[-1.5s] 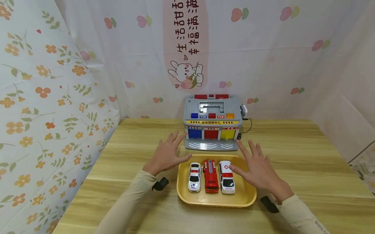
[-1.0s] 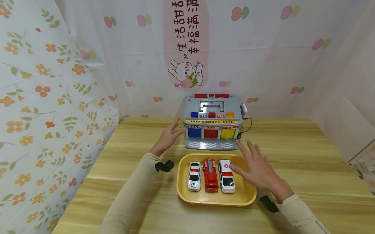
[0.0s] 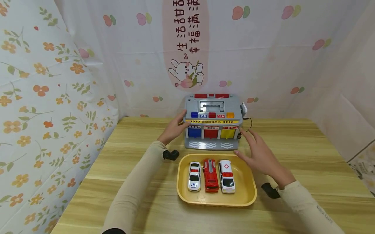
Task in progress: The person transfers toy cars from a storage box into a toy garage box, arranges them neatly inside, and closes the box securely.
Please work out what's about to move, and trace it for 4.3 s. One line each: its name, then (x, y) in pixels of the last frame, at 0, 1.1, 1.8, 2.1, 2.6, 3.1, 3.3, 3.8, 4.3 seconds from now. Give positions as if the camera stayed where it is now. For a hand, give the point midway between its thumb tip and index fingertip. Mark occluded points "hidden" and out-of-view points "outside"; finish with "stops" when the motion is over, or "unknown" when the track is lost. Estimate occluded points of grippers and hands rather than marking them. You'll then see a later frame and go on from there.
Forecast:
right hand: (240, 140) (237, 114) stops

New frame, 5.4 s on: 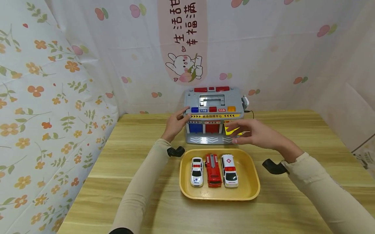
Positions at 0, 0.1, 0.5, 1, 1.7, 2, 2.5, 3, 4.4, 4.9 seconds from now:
white toy ambulance: (230, 171) (230, 171) (230, 171) (230, 171) (230, 170) (230, 171) (232, 170) (236, 165) (244, 152) (250, 150)
right hand: (231, 135) (231, 141) (232, 157) (232, 164) (228, 174) (228, 179) (229, 176) (230, 171) (245, 149) (255, 143)

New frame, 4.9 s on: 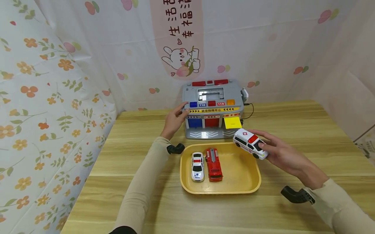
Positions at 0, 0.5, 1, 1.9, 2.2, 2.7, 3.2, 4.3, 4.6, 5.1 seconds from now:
white toy ambulance: (250, 144) (255, 139) (257, 136) (246, 134) (241, 135) (236, 133) (233, 132) hidden hidden hidden
right hand: (255, 137) (261, 136) (262, 138) (251, 135) (246, 135) (239, 132) stops

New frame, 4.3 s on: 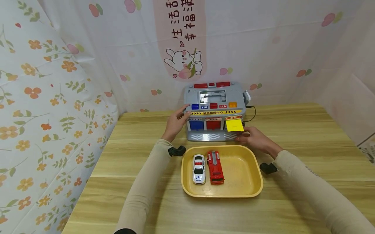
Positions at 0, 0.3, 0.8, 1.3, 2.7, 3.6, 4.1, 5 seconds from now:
right hand: (237, 136) (237, 136) (239, 135) (242, 132) (244, 117) (239, 117) (237, 116) (236, 114)

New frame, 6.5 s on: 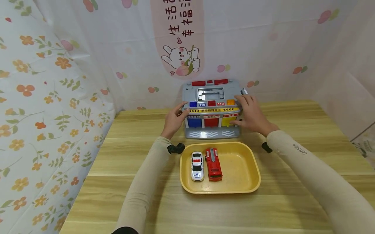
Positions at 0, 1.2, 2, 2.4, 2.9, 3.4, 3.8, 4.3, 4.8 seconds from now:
right hand: (235, 110) (216, 109) (216, 110) unknown

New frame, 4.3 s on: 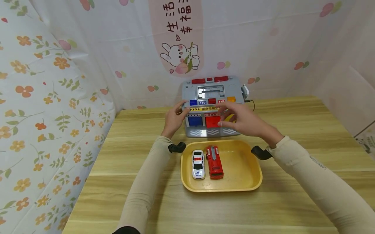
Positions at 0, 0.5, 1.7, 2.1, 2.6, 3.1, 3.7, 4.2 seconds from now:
red toy fire truck: (214, 162) (214, 162) (215, 164) (218, 163) (222, 158) (221, 154) (225, 148) (227, 148)
right hand: (219, 116) (218, 148) (215, 172) (216, 168) (222, 168) (223, 162) (227, 146) (231, 149)

